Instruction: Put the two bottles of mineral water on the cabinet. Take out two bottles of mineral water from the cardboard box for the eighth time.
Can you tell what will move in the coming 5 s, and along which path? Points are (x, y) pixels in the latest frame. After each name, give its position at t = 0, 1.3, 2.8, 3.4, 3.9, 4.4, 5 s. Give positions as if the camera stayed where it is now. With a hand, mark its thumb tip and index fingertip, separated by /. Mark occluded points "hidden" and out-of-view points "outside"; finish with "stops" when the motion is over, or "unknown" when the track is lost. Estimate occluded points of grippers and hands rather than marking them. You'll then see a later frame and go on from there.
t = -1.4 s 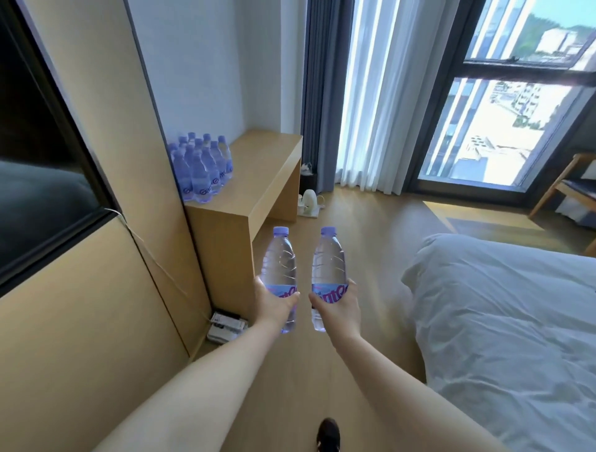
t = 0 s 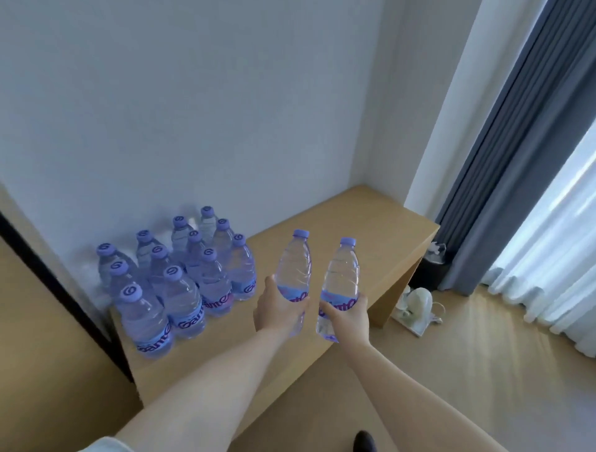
clear water bottle with blue cap: (292, 281) (263, 232) (238, 224) (240, 226) (240, 226) (240, 226) hidden
clear water bottle with blue cap: (339, 289) (283, 223) (260, 214) (262, 216) (262, 216) (262, 216) hidden
left hand: (308, 295)/(279, 280) (277, 239)/(265, 242) (250, 232)/(237, 235) (264, 246)/(259, 247) (283, 279)/(286, 279) (244, 439)/(245, 428) outside
right hand: (320, 301)/(344, 292) (281, 242)/(285, 229) (261, 227)/(265, 219) (280, 233)/(281, 234) (301, 263)/(299, 266) (265, 397)/(262, 396) outside

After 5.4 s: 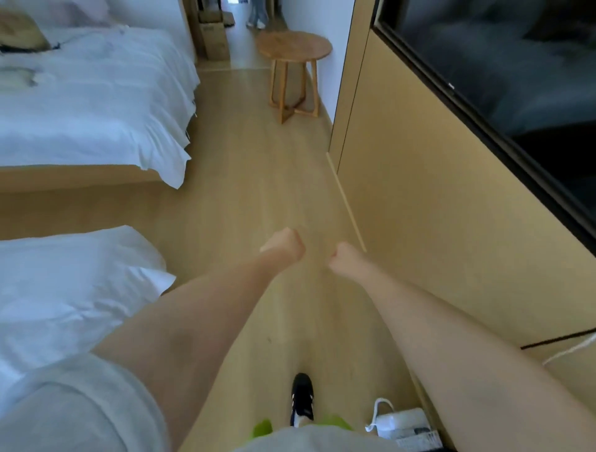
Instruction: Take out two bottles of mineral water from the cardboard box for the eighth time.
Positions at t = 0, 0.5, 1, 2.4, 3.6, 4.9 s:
left hand: (293, 242)/(294, 247) (250, 143)/(253, 151) (237, 89)/(238, 95) (233, 6)/(231, 9) outside outside
right hand: (326, 258)/(330, 266) (279, 153)/(287, 156) (252, 87)/(262, 89) (244, 4)/(248, 6) outside outside

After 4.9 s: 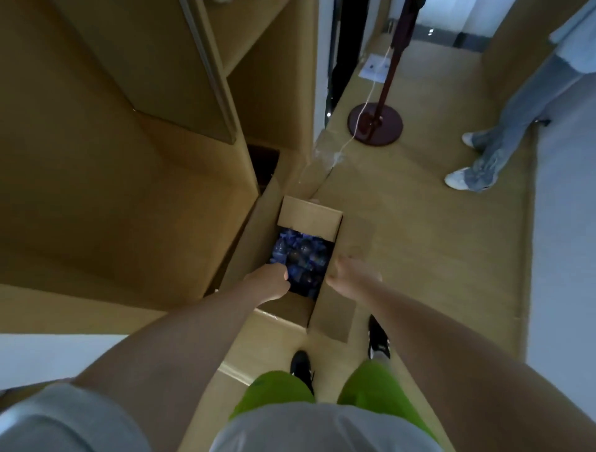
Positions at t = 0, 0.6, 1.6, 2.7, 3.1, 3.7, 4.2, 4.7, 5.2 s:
clear water bottle with blue cap: hidden hidden (298, 270) (298, 262) (294, 265) (285, 275) (284, 271) (275, 271) (276, 283)
left hand: (285, 280)/(285, 280) (301, 249)/(302, 254) (308, 277)/(309, 280) (304, 256)/(291, 264) (308, 262)/(294, 272) (298, 275)/(284, 281) (295, 271)/(293, 271) (289, 267)/(280, 271) (295, 274)/(279, 282)
right hand: (329, 275)/(336, 268) (316, 246)/(321, 242) (305, 265)/(310, 255) (289, 259)/(291, 265) (285, 258)/(289, 262) (308, 277)/(290, 278) (306, 280)/(289, 276) (292, 251)/(291, 253) (286, 237)/(283, 265)

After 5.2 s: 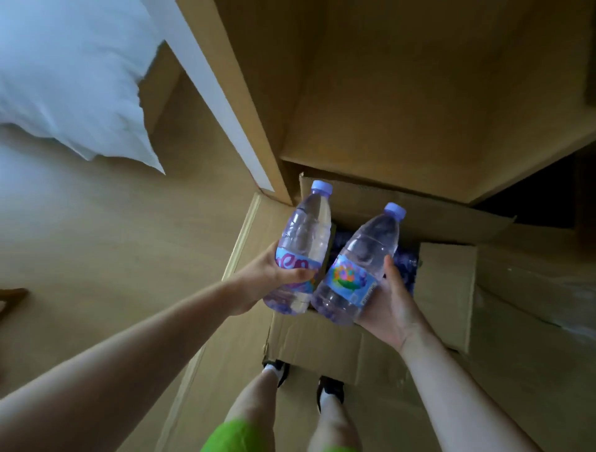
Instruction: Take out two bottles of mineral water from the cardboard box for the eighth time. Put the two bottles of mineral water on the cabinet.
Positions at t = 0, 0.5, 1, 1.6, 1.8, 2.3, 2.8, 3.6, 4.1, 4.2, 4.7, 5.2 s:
clear water bottle with blue cap: (300, 250) (142, 261) outside outside outside outside outside outside outside outside outside outside
clear water bottle with blue cap: (359, 266) (230, 234) outside outside outside outside outside outside outside outside outside outside
left hand: (314, 281)/(306, 255) (166, 303)/(178, 246) outside outside outside outside outside outside outside outside outside outside
right hand: (377, 256)/(336, 257) (235, 219)/(208, 228) outside outside outside outside outside outside outside outside outside outside

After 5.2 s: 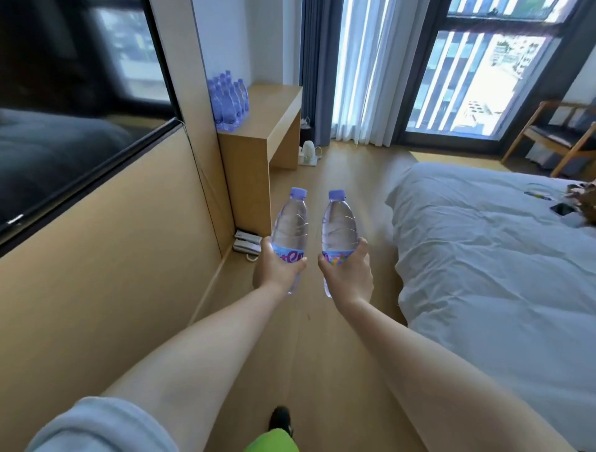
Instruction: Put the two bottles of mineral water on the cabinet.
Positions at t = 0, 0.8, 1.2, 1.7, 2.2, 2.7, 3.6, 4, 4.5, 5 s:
clear water bottle with blue cap: (290, 240) (301, 118) (304, 91) (286, 75) (267, 71) (259, 72) (252, 78) (244, 82) stops
clear water bottle with blue cap: (339, 242) (328, 125) (326, 92) (303, 75) (278, 69) (263, 71) (254, 76) (246, 78) stops
left hand: (307, 257)/(280, 242) (309, 135)/(295, 130) (310, 105)/(296, 103) (291, 86)/(277, 86) (271, 81)/(260, 84) (260, 87)/(251, 88) (253, 100)/(244, 93) (247, 100)/(239, 103) (243, 101)/(237, 105) (242, 100)/(239, 106)
right hand: (321, 253)/(353, 238) (319, 134)/(336, 132) (320, 100)/(332, 98) (298, 82)/(306, 79) (273, 76)/(278, 75) (260, 84)/(259, 85) (255, 93)/(249, 92) (248, 94)/(242, 90) stops

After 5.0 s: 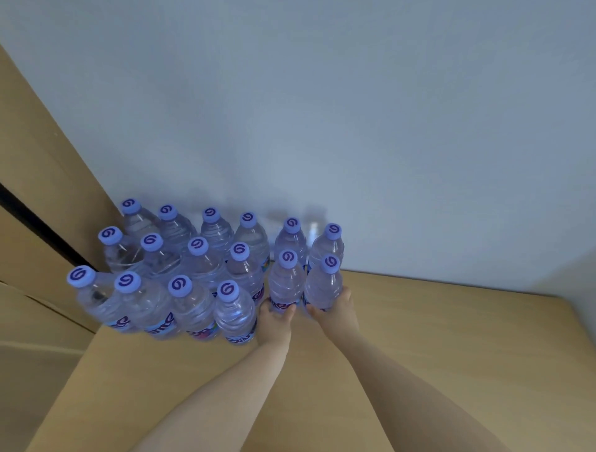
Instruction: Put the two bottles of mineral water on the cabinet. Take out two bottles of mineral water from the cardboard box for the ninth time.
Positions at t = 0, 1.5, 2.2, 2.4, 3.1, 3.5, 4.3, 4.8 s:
clear water bottle with blue cap: (286, 281) (274, 324) hidden hidden hidden hidden hidden hidden
clear water bottle with blue cap: (323, 284) (314, 332) hidden hidden hidden hidden hidden hidden
left hand: (292, 303)/(278, 300) outside outside outside outside outside outside outside
right hand: (307, 305)/(327, 291) (140, 447)/(169, 412) outside outside outside outside outside outside

